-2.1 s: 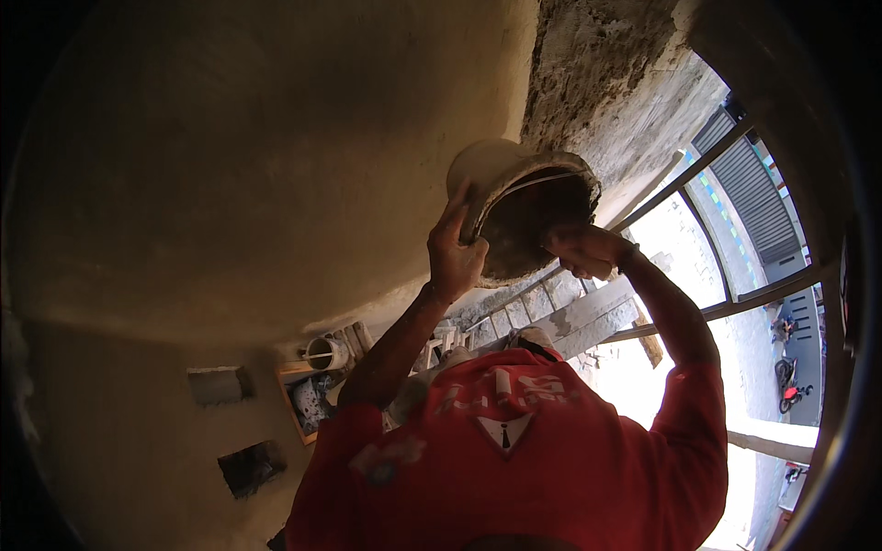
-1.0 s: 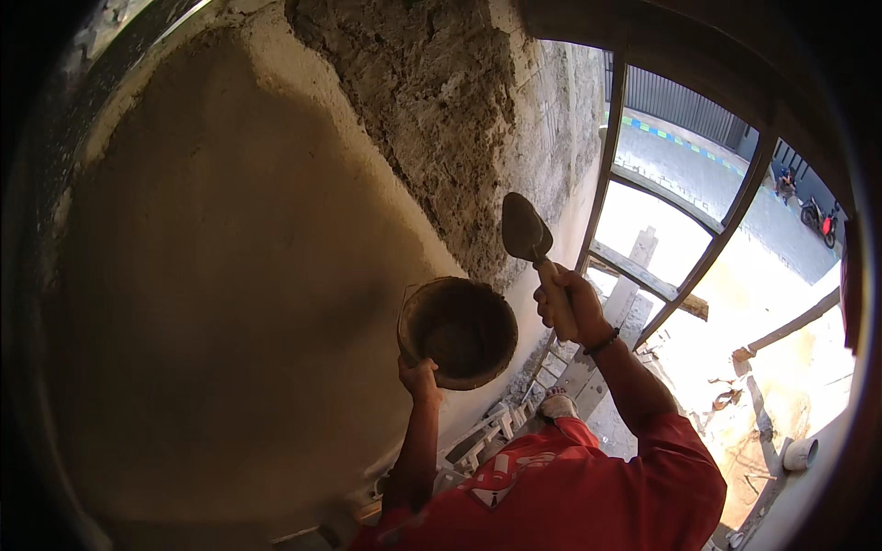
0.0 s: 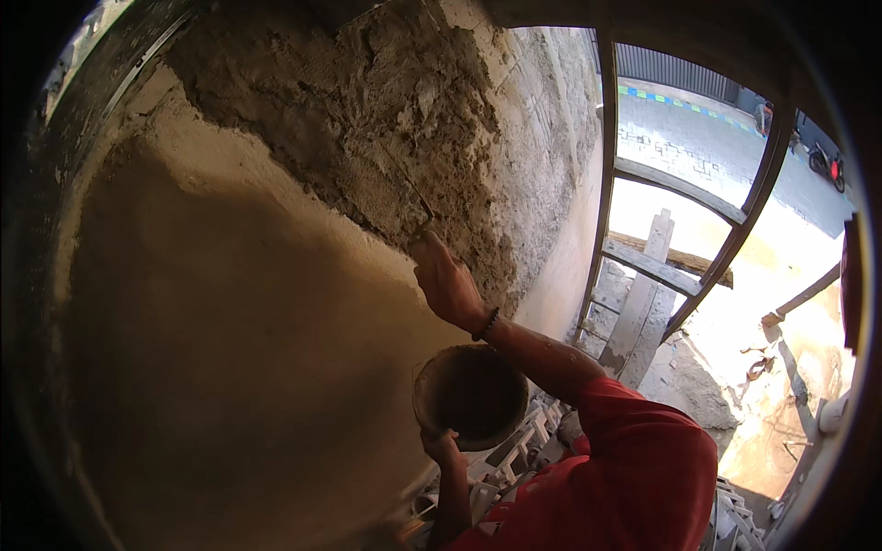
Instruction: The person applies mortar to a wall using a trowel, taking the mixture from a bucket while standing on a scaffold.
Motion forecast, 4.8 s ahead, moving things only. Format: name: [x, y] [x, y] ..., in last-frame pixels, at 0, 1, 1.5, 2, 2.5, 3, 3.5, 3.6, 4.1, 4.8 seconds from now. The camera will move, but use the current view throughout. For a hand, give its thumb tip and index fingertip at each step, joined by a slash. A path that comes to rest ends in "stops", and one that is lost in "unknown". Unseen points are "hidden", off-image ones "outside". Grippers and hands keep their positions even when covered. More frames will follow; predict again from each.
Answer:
mortar-stained pale bucket: [470, 397] [477, 364] [480, 362] [474, 363] [474, 369] [466, 374] [448, 374] [442, 374] [428, 371] [439, 376]
wooden-handled trowel: [422, 218] [530, 345] [503, 354] [521, 359] [516, 374] [512, 371] [507, 375] [501, 344] [496, 354] [507, 348]
left hand: [453, 434]/[433, 421] [445, 394]/[428, 364] [452, 396]/[436, 367] [449, 395]/[431, 370] [454, 404]/[434, 378] [458, 408]/[429, 386] [444, 415]/[411, 395] [440, 419]/[407, 400] [424, 419]/[390, 404] [418, 419]/[386, 401]
right hand: [422, 273]/[427, 231] [548, 355]/[522, 342] [536, 368]/[504, 350] [543, 372]/[518, 355] [546, 387]/[523, 368] [536, 391]/[520, 371] [528, 392]/[506, 370] [523, 369]/[503, 338] [528, 382]/[512, 362] [528, 360]/[526, 355]

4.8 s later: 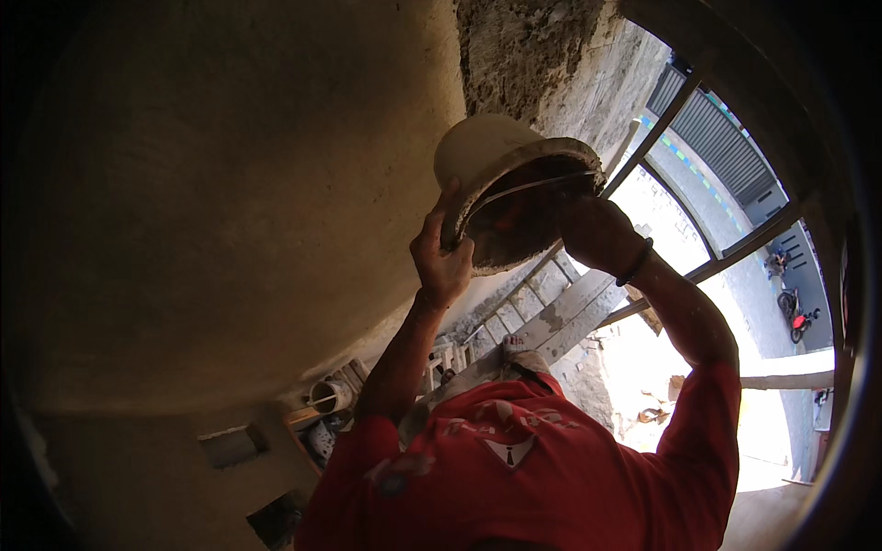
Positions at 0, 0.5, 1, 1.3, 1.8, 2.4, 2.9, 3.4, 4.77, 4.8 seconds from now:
mortar-stained pale bucket: [517, 193] [510, 214] [494, 207] [488, 210] [455, 261] [421, 296] [445, 253] [460, 223] [447, 196] [451, 195]
wooden-handled trowel: [557, 212] [527, 263] [506, 261] [509, 251] [651, 188] [536, 90] [534, 237] [455, 254] [510, 221] [507, 226]
left hand: [459, 235]/[452, 195] [456, 236]/[448, 202] [455, 217]/[437, 207] [454, 220]/[437, 217] [421, 269]/[406, 261] [394, 308]/[378, 306] [415, 276]/[398, 273] [438, 261]/[420, 257] [409, 228]/[391, 220] [408, 225]/[391, 217]
right hand: [571, 229]/[568, 226] [537, 251]/[525, 272] [526, 251]/[504, 266] [534, 250]/[510, 261] [652, 207]/[641, 196] [518, 111]/[533, 102] [553, 280]/[543, 261] [452, 260]/[449, 252] [522, 226]/[527, 237] [519, 229]/[522, 242]

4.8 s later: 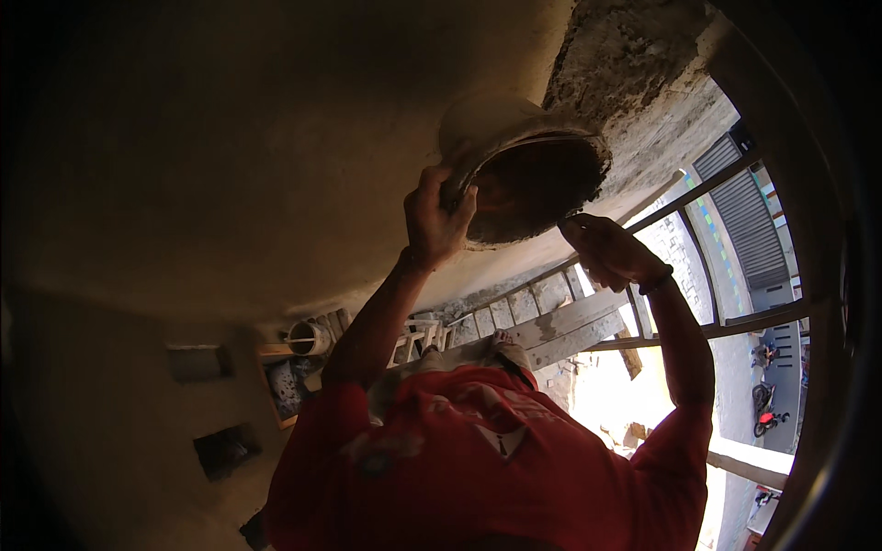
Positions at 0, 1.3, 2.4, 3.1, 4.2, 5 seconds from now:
mortar-stained pale bucket: [524, 171] [390, 289] [382, 404] [478, 434] [371, 446] [371, 446]
wooden-handled trowel: [560, 220] [791, 305] [582, 298] [469, 262] [425, 296] [524, 295]
left hand: [472, 186]/[458, 171] [369, 290]/[358, 290] [385, 436]/[387, 446] [479, 464]/[489, 466] [380, 448]/[395, 458] [383, 408]/[375, 422]
right hand: [572, 226]/[567, 240] [774, 303]/[765, 276] [579, 306]/[583, 307] [486, 271]/[485, 268] [443, 303]/[449, 301] [536, 309]/[539, 307]

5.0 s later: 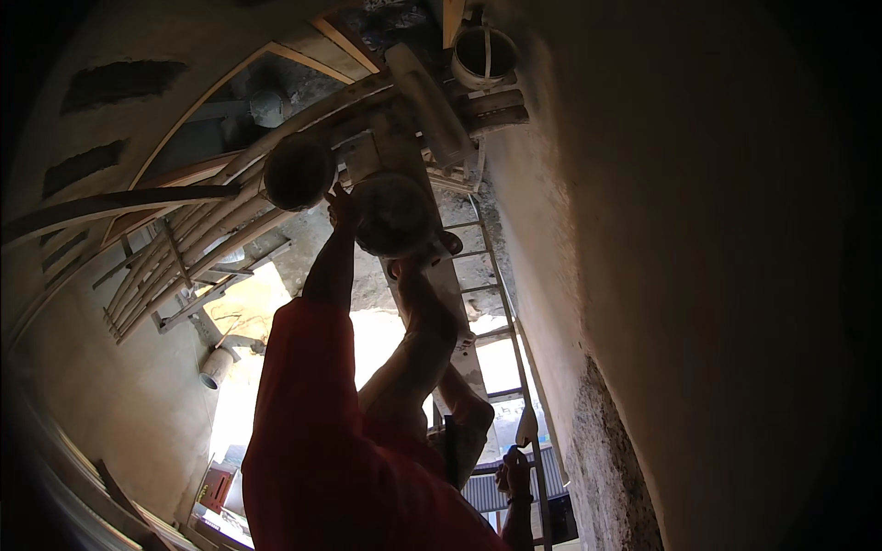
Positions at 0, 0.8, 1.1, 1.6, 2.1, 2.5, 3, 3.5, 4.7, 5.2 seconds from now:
wooden-handled trowel: [522, 439] [510, 452] [482, 464] [404, 454] [353, 436] [363, 448] [432, 434] [451, 413] [452, 410] [455, 426]
dark mortar bucket with wire handle: [390, 215] [404, 223] [456, 244] [515, 349] [472, 407] [464, 413] [448, 400] [461, 402] stops
left hand: [362, 197]/[336, 185] [400, 215]/[402, 196] [460, 258]/[461, 238] [497, 354]/[498, 343] [462, 408]/[465, 402] [444, 422]/[447, 416] [457, 376]/[464, 373] [466, 382]/[473, 378] [470, 391]/[472, 388] [461, 386]/[477, 380]
right hand: [505, 456]/[506, 456] [491, 464]/[486, 459] [461, 468]/[456, 471] [393, 451]/[384, 454] [343, 429]/[337, 427] [349, 451]/[352, 446] [429, 431]/[424, 430] [442, 417]/[442, 418] [447, 416]/[445, 415] [441, 434]/[444, 429]

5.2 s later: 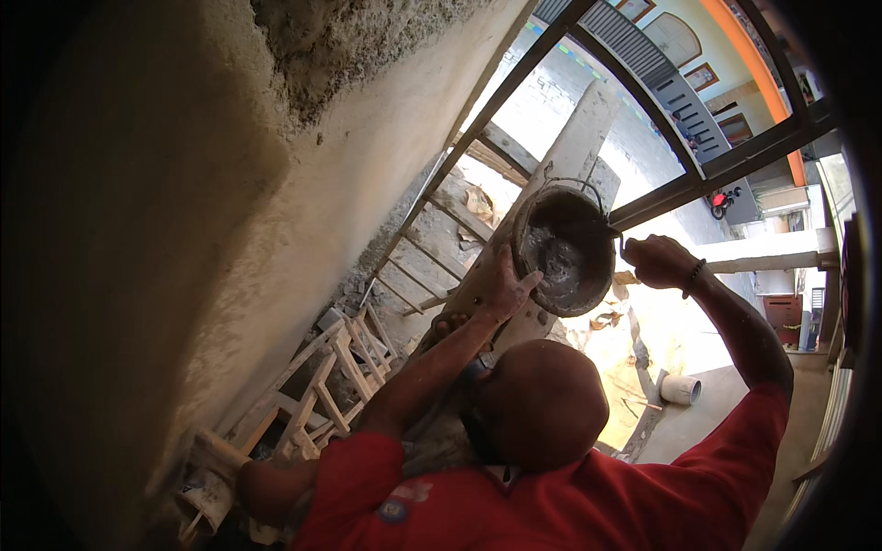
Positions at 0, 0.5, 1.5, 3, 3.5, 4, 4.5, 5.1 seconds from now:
wooden-handled trowel: [612, 237] [551, 227] [581, 242] [586, 231] [566, 218] [552, 218] [575, 254] [590, 248]
left hand: [535, 271]/[509, 241] [521, 254]/[510, 216] [516, 234]/[518, 203] [517, 229]/[516, 197] stops
right hand: [640, 264]/[628, 256] [569, 233]/[570, 231] [591, 260]/[594, 256] [596, 246]/[597, 238] [572, 228]/[572, 224] [560, 231]/[558, 227] [590, 286]/[595, 280] [611, 259]/[611, 256]

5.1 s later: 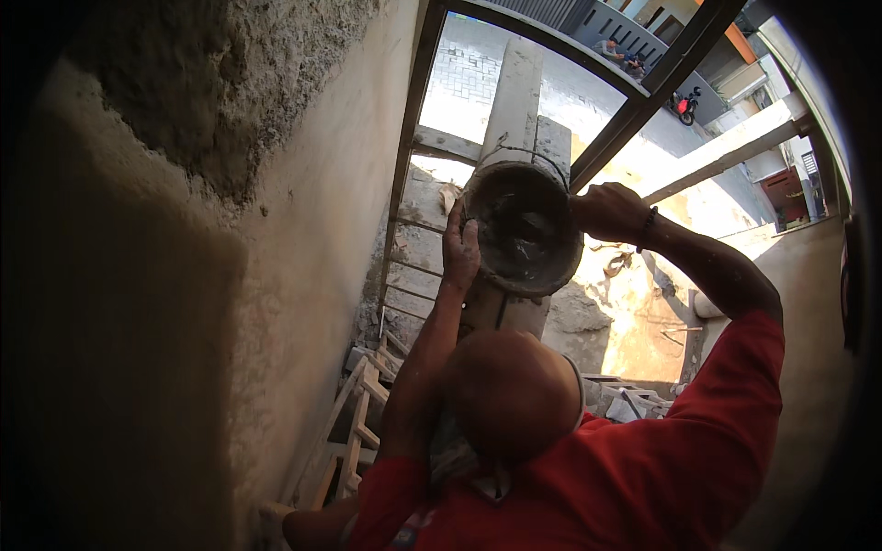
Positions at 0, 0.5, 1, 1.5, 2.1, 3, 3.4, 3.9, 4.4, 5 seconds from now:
wooden-handled trowel: [557, 215] [552, 231] [551, 170] [546, 207] [571, 243] [539, 236] [550, 229] [538, 236] [556, 192] [511, 190]
dark mortar bucket with wire handle: [521, 229] [520, 227] [522, 226] [526, 225] [527, 228] [523, 230] [532, 231] [520, 230] [521, 218] [522, 206]
left hand: [472, 220]/[464, 194] [476, 220]/[470, 195] [477, 219]/[470, 194] [483, 218]/[474, 196] [483, 218]/[476, 197] [480, 218]/[475, 197] [487, 217]/[483, 195] [474, 217]/[469, 194] [469, 210]/[458, 196] [475, 203]/[469, 187]
right hand: [581, 218]/[581, 215] [574, 243]/[580, 242] [572, 182]/[577, 180] [568, 217]/[571, 215] [587, 263]/[595, 259] [552, 238]/[560, 247] [566, 235]/[567, 229] [567, 248]/[573, 253] [570, 208]/[573, 204] [524, 211]/[519, 203]

